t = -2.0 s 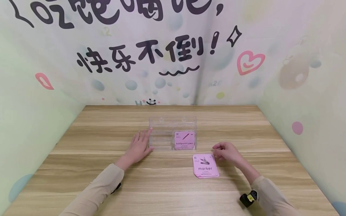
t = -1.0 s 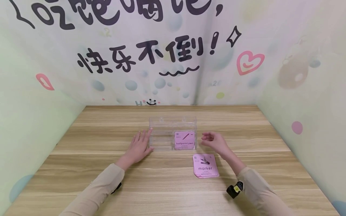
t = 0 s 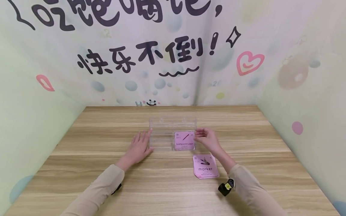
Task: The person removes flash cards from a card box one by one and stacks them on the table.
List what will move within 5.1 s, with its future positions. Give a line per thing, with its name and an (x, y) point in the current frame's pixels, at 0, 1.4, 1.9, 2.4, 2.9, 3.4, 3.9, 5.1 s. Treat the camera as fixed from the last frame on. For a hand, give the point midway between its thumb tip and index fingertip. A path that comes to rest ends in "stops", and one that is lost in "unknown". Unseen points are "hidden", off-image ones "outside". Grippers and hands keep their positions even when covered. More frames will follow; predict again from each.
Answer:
pink ballpoint pen flash card: (184, 141) (183, 141) (184, 140) (185, 139) (187, 137) (190, 136) (193, 142) (199, 156)
right hand: (194, 135) (192, 134) (193, 132) (193, 130) (195, 128) (200, 128) (202, 133) (208, 147)

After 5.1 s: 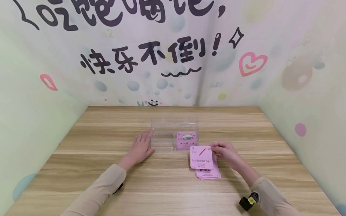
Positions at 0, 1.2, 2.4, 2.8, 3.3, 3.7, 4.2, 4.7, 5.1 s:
pink ballpoint pen flash card: (201, 157) (207, 165) stops
right hand: (210, 148) (213, 155) (215, 157) (214, 155) (209, 151) (205, 146) (203, 140) (200, 136) (198, 135)

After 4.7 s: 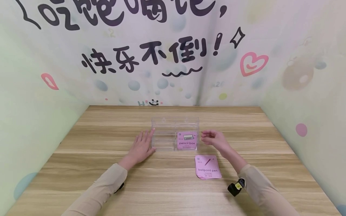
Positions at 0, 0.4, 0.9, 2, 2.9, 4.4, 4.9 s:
pink pencil box flash card: (187, 140) (187, 140) (187, 140) (186, 142) (191, 139) (200, 154) (205, 160)
right hand: (201, 136) (199, 135) (197, 134) (195, 137) (200, 132) (208, 146) (213, 152)

